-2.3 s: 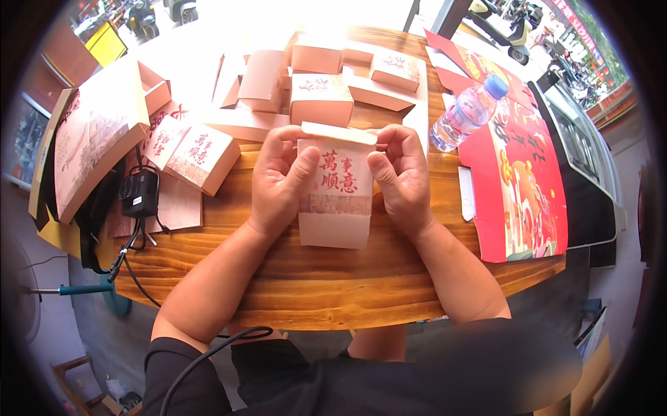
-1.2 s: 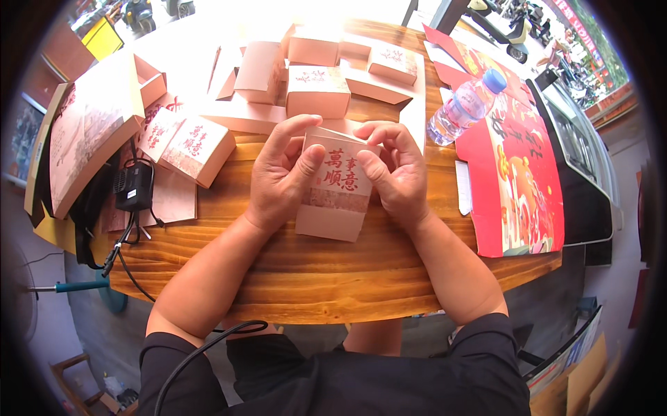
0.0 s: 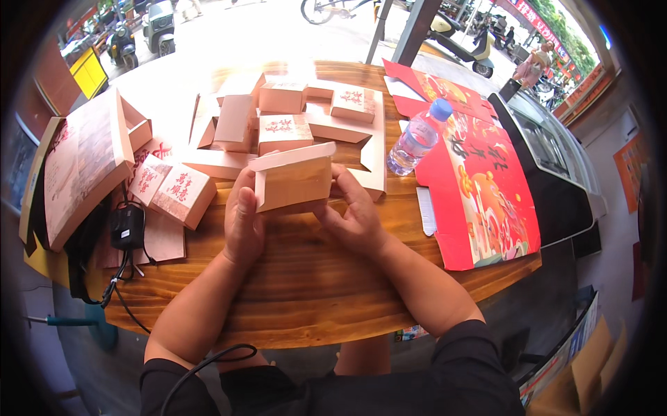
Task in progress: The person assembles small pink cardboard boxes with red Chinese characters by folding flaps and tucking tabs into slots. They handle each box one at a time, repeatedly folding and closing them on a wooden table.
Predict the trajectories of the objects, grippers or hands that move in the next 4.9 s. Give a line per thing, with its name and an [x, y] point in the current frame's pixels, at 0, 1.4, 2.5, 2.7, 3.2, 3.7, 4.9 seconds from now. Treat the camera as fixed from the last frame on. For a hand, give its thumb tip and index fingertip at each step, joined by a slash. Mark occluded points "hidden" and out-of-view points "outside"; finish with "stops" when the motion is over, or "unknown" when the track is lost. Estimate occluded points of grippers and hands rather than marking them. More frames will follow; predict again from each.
small pink cardboard box with red characters: [294, 181] [283, 191] [300, 201] [303, 204] [303, 196] [304, 195] [303, 172]
left hand: [238, 187]/[272, 159] [245, 179]/[242, 165] [277, 191]/[276, 184] [274, 185]/[279, 182] [287, 199]/[277, 178] [300, 203]/[281, 164] [273, 186]/[261, 152]
right hand: [309, 207]/[315, 165] [319, 210]/[310, 179] [327, 194]/[329, 184] [328, 194]/[333, 184] [326, 197]/[339, 188] [327, 197]/[338, 190] [320, 193]/[339, 145]

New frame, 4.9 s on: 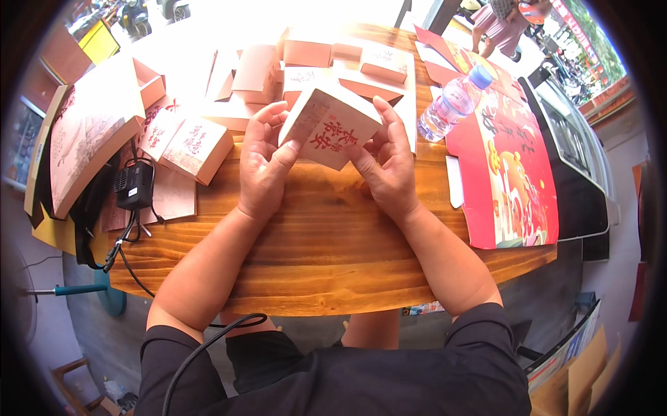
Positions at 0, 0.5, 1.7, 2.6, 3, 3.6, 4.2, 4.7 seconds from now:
small pink cardboard box with red characters: [329, 127] [332, 129] [328, 128] [319, 135] [322, 127] [321, 130] [327, 115] [318, 141]
left hand: [295, 140]/[283, 103] [291, 135]/[294, 108] [281, 140]/[285, 114] [264, 130]/[280, 111] [227, 127]/[258, 112] [265, 130]/[271, 107] [299, 137]/[284, 126] [282, 138]/[282, 128]
right hand: [347, 150]/[369, 102] [343, 155]/[357, 112] [346, 146]/[371, 123] [341, 163]/[349, 139] [354, 142]/[371, 117] [355, 143]/[370, 118] [354, 143]/[373, 111] [349, 139]/[349, 120]

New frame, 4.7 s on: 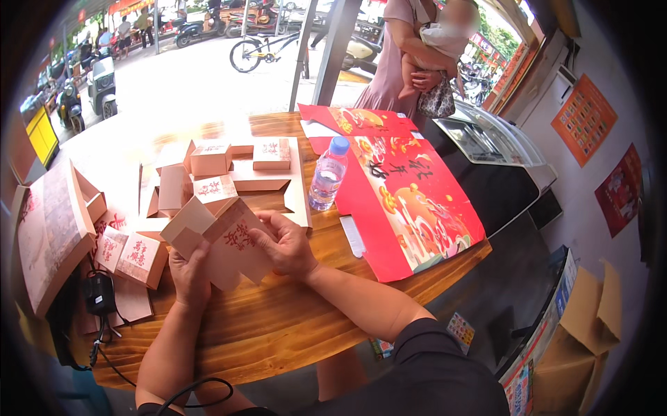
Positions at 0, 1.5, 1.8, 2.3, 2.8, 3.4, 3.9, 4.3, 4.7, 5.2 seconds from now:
small pink cardboard box with red characters: [228, 239] [224, 238] [230, 241] [234, 250] [237, 265] [242, 268] [243, 269] [240, 271] [233, 270] [247, 251]
left hand: [201, 243]/[200, 234] [228, 280]/[213, 218] [214, 255]/[209, 214] [212, 250]/[207, 222] [210, 243]/[214, 239] [220, 249]/[208, 224] [220, 249]/[211, 217] [217, 247]/[215, 224] [203, 239]/[208, 233] [214, 266]/[215, 221]
right hand: [250, 232]/[248, 216] [240, 261]/[243, 212] [247, 249]/[250, 203] [253, 237]/[247, 217] [250, 238]/[250, 230] [254, 235]/[252, 228] [257, 229]/[258, 228] [252, 238]/[255, 235] [243, 253]/[239, 231] [260, 225]/[253, 212]

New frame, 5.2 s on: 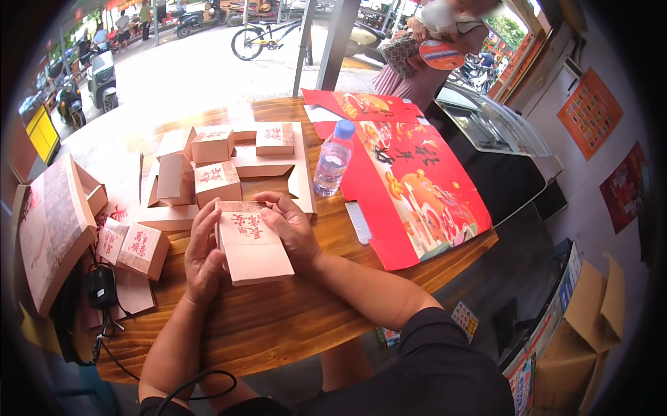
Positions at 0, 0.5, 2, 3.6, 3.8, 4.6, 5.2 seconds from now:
small pink cardboard box with red characters: [250, 239] [219, 232] [238, 237] [238, 222] stops
left hand: [217, 255]/[217, 209] [197, 251]/[203, 209] [226, 245]/[218, 216] [205, 230]/[202, 210] [201, 231]/[199, 208] [211, 230]/[206, 206] [175, 224]/[201, 207]
right hand: [264, 212]/[256, 199] [255, 244]/[245, 201] [252, 236]/[250, 218] [253, 239]/[262, 188] [253, 231]/[262, 187] [251, 238]/[250, 208] [266, 225]/[255, 204]

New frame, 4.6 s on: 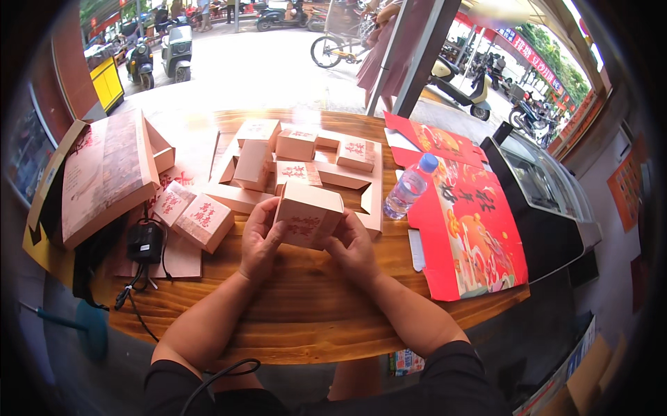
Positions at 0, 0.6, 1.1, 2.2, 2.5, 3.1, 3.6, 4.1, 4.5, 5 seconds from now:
small pink cardboard box with red characters: [308, 216] [313, 218] [308, 213] [296, 206] [292, 215] [289, 222] [302, 224] [312, 236] [313, 240] [310, 245]
left hand: [285, 221]/[283, 198] [249, 206]/[277, 198] [275, 217]/[293, 207] [277, 215]/[279, 198] [262, 215]/[273, 203] [258, 228]/[272, 198] [281, 214]/[283, 205] [286, 223]/[290, 212] [288, 227]/[291, 208] [285, 225]/[283, 191]
right hand: [321, 238]/[325, 211] [338, 231]/[330, 209] [327, 237]/[329, 206] [328, 240]/[340, 212] [340, 225]/[348, 200] [324, 241]/[320, 214] [334, 232]/[329, 216] [390, 276]/[442, 181] [369, 198]/[371, 176] [345, 236]/[341, 201]

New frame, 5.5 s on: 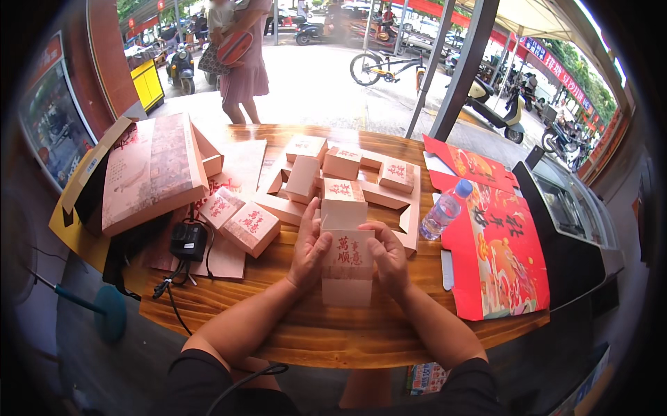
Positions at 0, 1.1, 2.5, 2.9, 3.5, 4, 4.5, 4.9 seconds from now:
small pink cardboard box with red characters: [347, 253] [347, 270] [354, 269] [346, 265] [354, 265] [349, 244] [356, 248] [348, 255]
left hand: [328, 234]/[321, 202] [341, 241]/[338, 221] [351, 243]/[351, 233] [341, 238]/[342, 226] [339, 242]/[343, 225] [332, 238]/[335, 218] [338, 238]/[341, 232] [330, 238]/[336, 228]
right hand: [369, 243]/[360, 232] [371, 243]/[370, 239] [382, 237]/[383, 238] [373, 241]/[373, 240] [374, 240]/[373, 236] [381, 250]/[373, 221] [372, 246]/[371, 233] [375, 249]/[371, 230]

